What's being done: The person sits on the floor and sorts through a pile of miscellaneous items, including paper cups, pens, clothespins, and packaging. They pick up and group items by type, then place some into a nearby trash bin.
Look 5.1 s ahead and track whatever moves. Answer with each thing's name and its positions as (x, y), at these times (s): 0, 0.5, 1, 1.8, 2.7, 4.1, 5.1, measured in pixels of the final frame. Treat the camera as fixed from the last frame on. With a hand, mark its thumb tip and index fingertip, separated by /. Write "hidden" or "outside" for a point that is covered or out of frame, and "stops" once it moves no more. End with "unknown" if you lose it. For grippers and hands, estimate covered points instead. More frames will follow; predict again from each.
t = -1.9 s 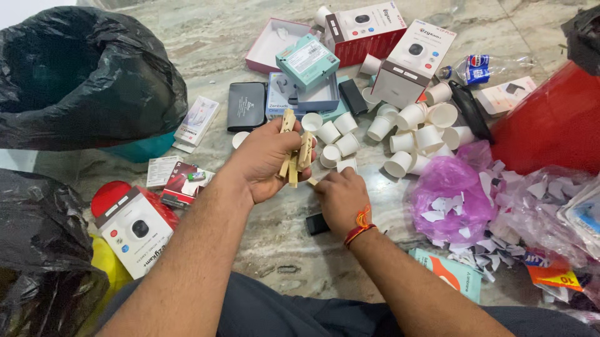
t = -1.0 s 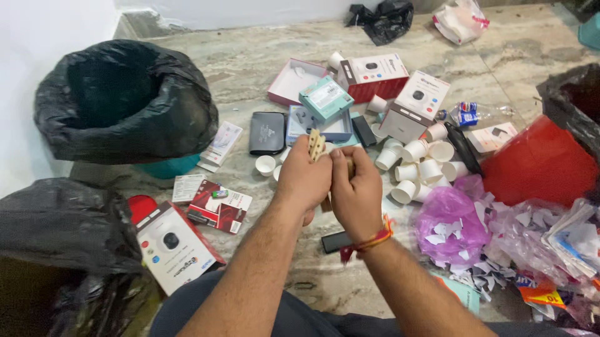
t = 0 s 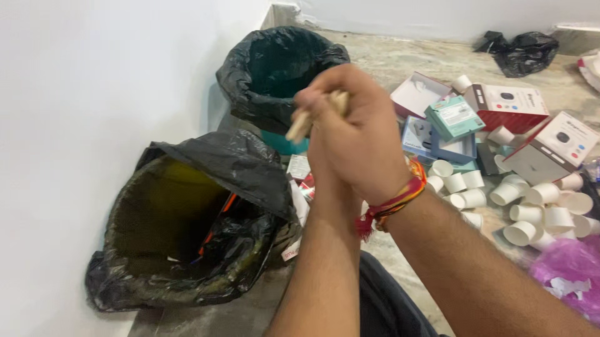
bunch of wooden clothespins: (353, 139) (341, 139) (339, 143) (341, 142) (347, 138) (95, 239) (127, 228)
wooden clothespin: (307, 120) (194, 195) hidden hidden hidden hidden hidden
left hand: (330, 109)/(349, 99) (338, 121)/(339, 121) (338, 121)/(339, 123) (339, 126)/(342, 124) (349, 126)/(345, 124) (109, 228)/(128, 234) (147, 219)/(156, 229)
right hand: (308, 88)/(308, 92) (179, 176)/(196, 178) (251, 143)/(259, 116) (205, 190)/(200, 159) (244, 112)/(270, 67) (215, 171)/(212, 150) (211, 182)/(215, 173)

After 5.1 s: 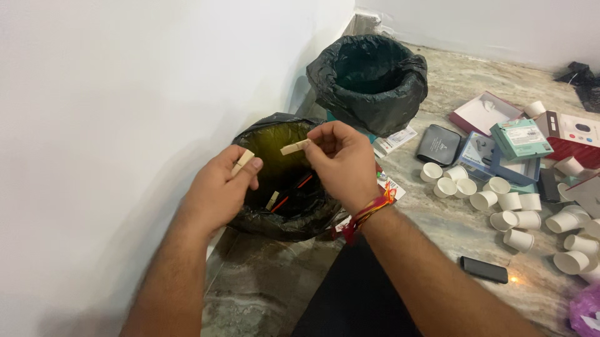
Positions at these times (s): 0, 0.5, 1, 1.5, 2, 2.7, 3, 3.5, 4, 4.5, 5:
bunch of wooden clothespins: (242, 164) (255, 184) (224, 180) (239, 188) (257, 191) (240, 191) (267, 171) hidden hidden hidden hidden
wooden clothespin: hidden (272, 179) (298, 163) hidden hidden hidden hidden hidden hidden hidden hidden
left hand: (257, 160)/(258, 171) (292, 185)/(291, 179) (255, 173)/(250, 166) (245, 174)/(259, 163) (275, 186)/(276, 159) (248, 190)/(253, 157) (278, 176)/(271, 144) (305, 147)/(300, 120) (429, 163)/(439, 122) (523, 199)/(526, 163) (396, 179)/(391, 167)
right hand: (305, 142)/(308, 137) (300, 171)/(295, 162) (312, 162)/(316, 161) (308, 159)/(305, 153) (273, 199)/(266, 185) (305, 157)/(302, 153) (321, 158)/(316, 155) (373, 153)/(368, 150) (513, 143)/(510, 136) outside (589, 230)/(584, 222)

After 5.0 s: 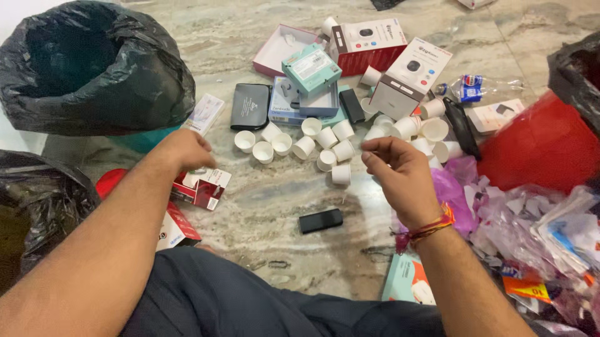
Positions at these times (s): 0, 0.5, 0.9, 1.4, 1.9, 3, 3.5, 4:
flat red and white cardboard packaging: (202, 187) (202, 187) (202, 187) (202, 187) (185, 180) (223, 222) (224, 220) (248, 164)
left hand: (215, 168)/(208, 154) (231, 174)/(230, 167) (281, 186)/(281, 172) (212, 161)/(207, 143) (229, 163)/(218, 148) (231, 199)/(218, 182) (227, 201)/(223, 189) (241, 141)/(240, 136)
right hand: (365, 157)/(362, 149) (359, 166)/(358, 160) (339, 182)/(338, 173) (336, 187)/(336, 179) (338, 186)/(337, 178) (335, 188)/(335, 180) (336, 188)/(335, 180) (340, 182)/(340, 174)

